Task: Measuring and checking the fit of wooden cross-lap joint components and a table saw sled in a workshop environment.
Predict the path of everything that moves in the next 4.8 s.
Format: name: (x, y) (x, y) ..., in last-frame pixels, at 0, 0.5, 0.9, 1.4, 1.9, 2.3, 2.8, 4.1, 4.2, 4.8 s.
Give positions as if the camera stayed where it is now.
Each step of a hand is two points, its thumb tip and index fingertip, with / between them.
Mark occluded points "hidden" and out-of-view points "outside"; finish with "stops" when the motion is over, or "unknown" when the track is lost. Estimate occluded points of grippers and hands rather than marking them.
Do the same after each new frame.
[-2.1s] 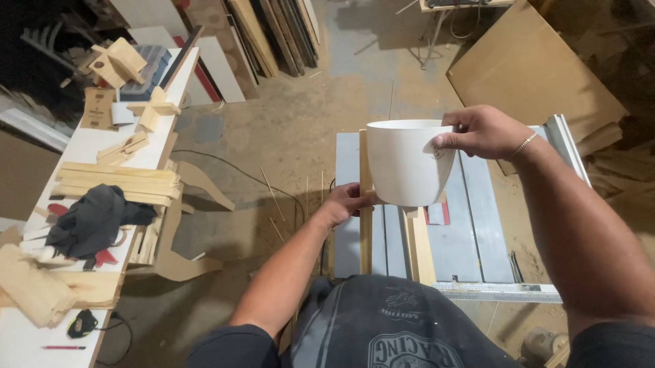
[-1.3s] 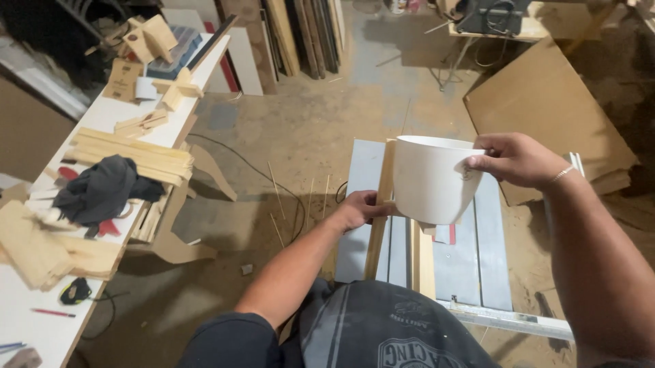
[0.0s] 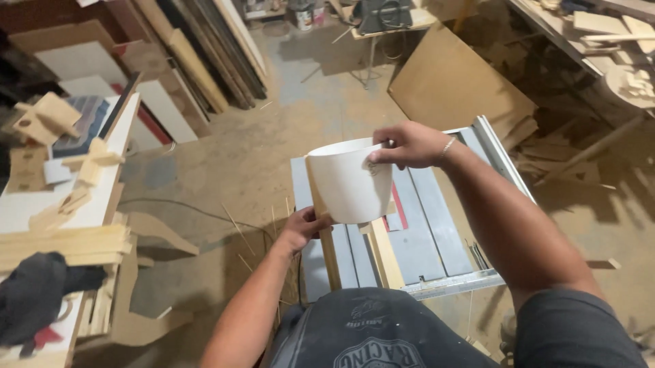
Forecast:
white plastic plant pot: (351, 182) (352, 183) (352, 181) (352, 183) (345, 188) (342, 190) (352, 186) (430, 169) stops
wooden cross-lap piece with long slat: (325, 222) (326, 223) (324, 224) (323, 226) (323, 230) (321, 232) (322, 229) (354, 233) (359, 235) (379, 237)
left hand: (333, 221)/(328, 213) (334, 222)/(330, 213) (333, 225)/(327, 214) (332, 224)/(328, 214) (330, 225)/(327, 217) (328, 228)/(325, 219) (327, 224)/(328, 217) (343, 240)/(335, 234) (350, 241)/(341, 234) (371, 244)/(359, 234)
right hand: (369, 158)/(377, 156) (372, 160)/(374, 152) (384, 135)/(372, 125) (378, 156)/(380, 159) (365, 159)/(367, 158) (362, 161)/(362, 157) (371, 161)/(375, 165) (418, 206)/(404, 201) (403, 232)/(397, 214) (420, 223)/(416, 215)

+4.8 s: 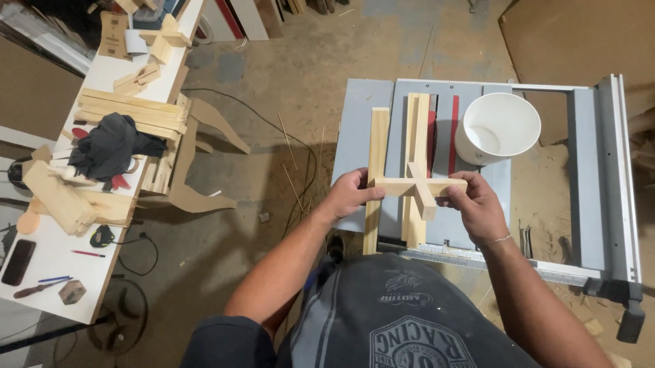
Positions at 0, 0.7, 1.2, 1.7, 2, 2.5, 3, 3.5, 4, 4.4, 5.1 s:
wooden cross-lap piece with long slat: (400, 187) (400, 187) (401, 188) (394, 185) (390, 180) (391, 179) (388, 178) (393, 182) (385, 181) (306, 192) (69, 304)
left hand: (387, 191)/(380, 178) (385, 192)/(379, 180) (385, 194)/(378, 183) (382, 189)/(374, 180) (380, 185)/(372, 178) (381, 184)/(373, 176) (376, 182)/(370, 174) (381, 187)/(374, 178) (372, 188)/(368, 182) (297, 207)/(293, 199) (68, 323)/(64, 314)
right hand: (451, 187)/(451, 176) (452, 186)/(453, 175) (454, 186)/(454, 175) (453, 186)/(452, 172) (450, 186)/(451, 173) (452, 186)/(452, 172) (453, 186)/(453, 174) (449, 190)/(453, 172) (458, 179)/(454, 172) (426, 187)/(418, 187) (171, 254)/(186, 251)

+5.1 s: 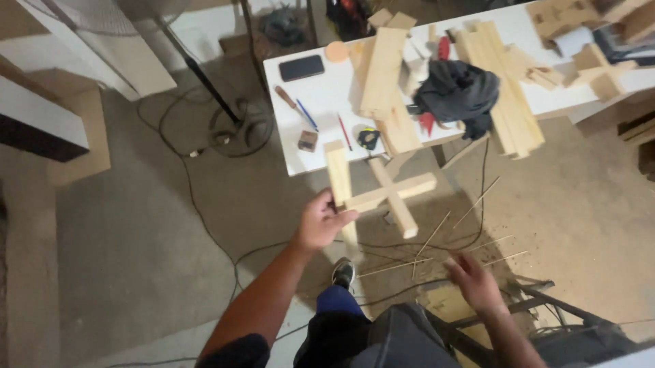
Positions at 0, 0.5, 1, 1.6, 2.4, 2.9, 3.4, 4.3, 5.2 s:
wooden cross-lap piece with long slat: (368, 200) (280, 221) (345, 231) (516, 349) outside (478, 330) (429, 290) (421, 308) (419, 302)
yellow and black tape measure: (368, 139) (369, 133) (376, 188) (559, 308) (571, 332) (610, 323) outside outside (495, 367)
left hand: (355, 214)/(351, 195) (272, 237)/(268, 234) (327, 244)/(330, 225) (488, 336)/(504, 318) outside/(533, 349) (455, 328)/(463, 296) (417, 281)/(415, 267) (408, 304)/(408, 287) (407, 297)/(407, 279)
right hand: (447, 261)/(447, 265) (351, 129)/(371, 132) (374, 191)/(368, 177) (563, 344)/(591, 309) outside/(590, 339) (612, 351)/(604, 321) outside (510, 357)/(501, 361) (498, 348)/(492, 353)

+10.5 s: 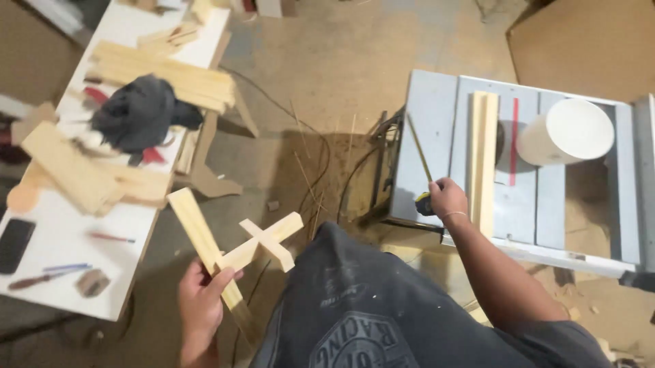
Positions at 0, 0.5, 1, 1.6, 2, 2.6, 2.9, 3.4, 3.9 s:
white plastic plant pot: (566, 133) (567, 131) (529, 97) (406, 178) (399, 180) (386, 181) (392, 186) (403, 188) (401, 194)
wooden cross-lap piece with long slat: (241, 256) (301, 207) (326, 197) (316, 207) (316, 209) (315, 206) (309, 209) (306, 213) (307, 215)
yellow and black tape measure: (426, 202) (442, 212) stops
left hand: (232, 273)/(220, 259) (293, 217)/(280, 201) (316, 200)/(306, 193) (324, 207)/(318, 200) (325, 206)/(319, 199) (325, 209)/(320, 199) (318, 210)/(312, 200) (312, 213)/(308, 202) (314, 216)/(309, 206)
right hand: (429, 183)/(432, 185) (506, 159)/(520, 155) (504, 128)/(510, 128) (394, 151)/(396, 156) (390, 153)/(391, 158) (388, 152)/(391, 158) (386, 156)/(387, 160) (382, 160)/(387, 166) (382, 154)/(384, 164)

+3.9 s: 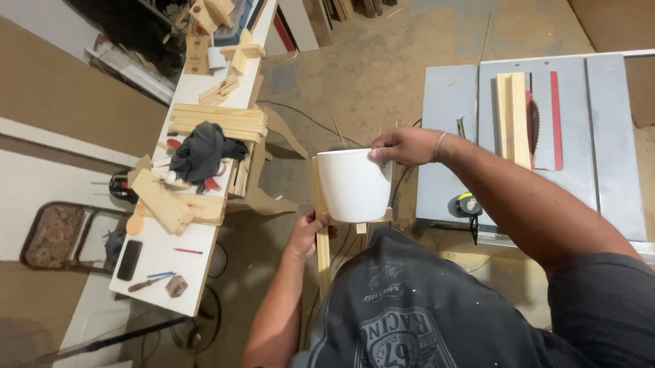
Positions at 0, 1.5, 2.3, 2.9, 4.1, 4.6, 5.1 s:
white plastic plant pot: (354, 185) (345, 193) (323, 181) (312, 182) (324, 185) (322, 188) (321, 191)
left hand: (330, 219)/(327, 210) (333, 217)/(332, 211) (328, 211)/(322, 205) (324, 212)/(318, 203) (317, 212)/(313, 207) (323, 212)/(317, 203) (326, 222)/(318, 213)
right hand: (369, 153)/(376, 162) (378, 152)/(388, 167) (345, 132)/(343, 138) (335, 131)/(333, 136) (326, 140)/(342, 149) (334, 140)/(339, 145) (346, 135)/(345, 140)

